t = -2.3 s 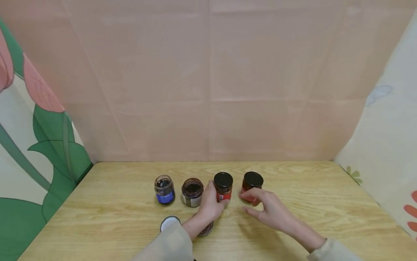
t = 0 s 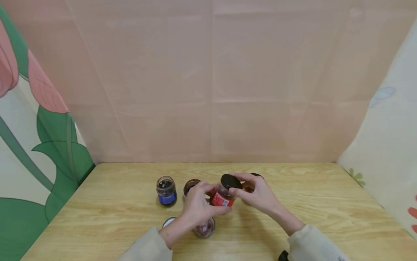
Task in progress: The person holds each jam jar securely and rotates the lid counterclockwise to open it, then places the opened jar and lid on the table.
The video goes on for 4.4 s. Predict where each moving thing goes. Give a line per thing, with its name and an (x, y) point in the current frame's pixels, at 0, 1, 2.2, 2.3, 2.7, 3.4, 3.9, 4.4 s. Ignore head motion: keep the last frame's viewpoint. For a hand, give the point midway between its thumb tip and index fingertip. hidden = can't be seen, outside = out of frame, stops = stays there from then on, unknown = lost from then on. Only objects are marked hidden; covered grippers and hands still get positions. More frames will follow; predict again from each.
glass jam jar with red label: (224, 197) (220, 197) (220, 201) (219, 200) (219, 199) (218, 191) (218, 188) (221, 189)
black lid of red-label jar: (231, 182) (228, 183) (229, 186) (229, 186) (230, 185) (240, 186) (242, 196) (243, 205)
right hand: (237, 183) (235, 186) (232, 187) (232, 186) (234, 185) (247, 186) (249, 197) (247, 206)

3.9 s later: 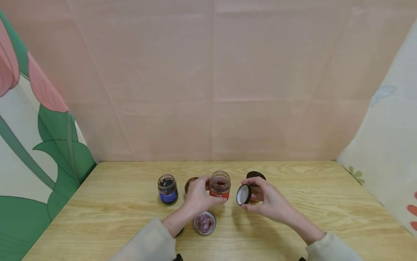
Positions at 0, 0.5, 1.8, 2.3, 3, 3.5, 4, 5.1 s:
black lid of red-label jar: (244, 194) (244, 203) (235, 220) (232, 219) (232, 219) (235, 223) stops
left hand: (230, 191) (233, 192) (235, 194) (234, 191) (234, 183) (242, 175) (247, 174) (264, 181)
right hand: (250, 195) (248, 204) (240, 224) (237, 223) (242, 215) (255, 205) (268, 199) (280, 185)

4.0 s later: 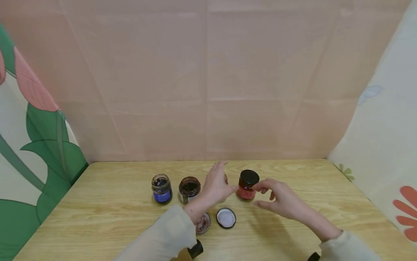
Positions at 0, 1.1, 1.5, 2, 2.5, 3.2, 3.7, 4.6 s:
glass jam jar with pink label: (247, 188) (247, 188) (250, 188) (249, 188) (249, 189) (253, 197) (254, 199) (249, 198)
black lid of pink-label jar: (249, 177) (249, 177) (250, 177) (250, 178) (250, 179) (257, 187) (262, 189) (259, 185)
left hand: (241, 173) (258, 179) (257, 186) (256, 190) (252, 189) (261, 201) stops
right hand: (261, 196) (274, 183) (273, 184) (274, 187) (274, 188) (274, 183) (272, 185) (266, 188)

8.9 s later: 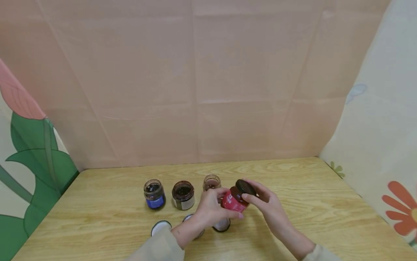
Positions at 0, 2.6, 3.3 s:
glass jam jar with pink label: (236, 200) (240, 188) hidden
black lid of pink-label jar: (246, 188) (257, 213) hidden
left hand: (246, 202) (250, 194) unknown
right hand: (251, 186) (267, 212) unknown

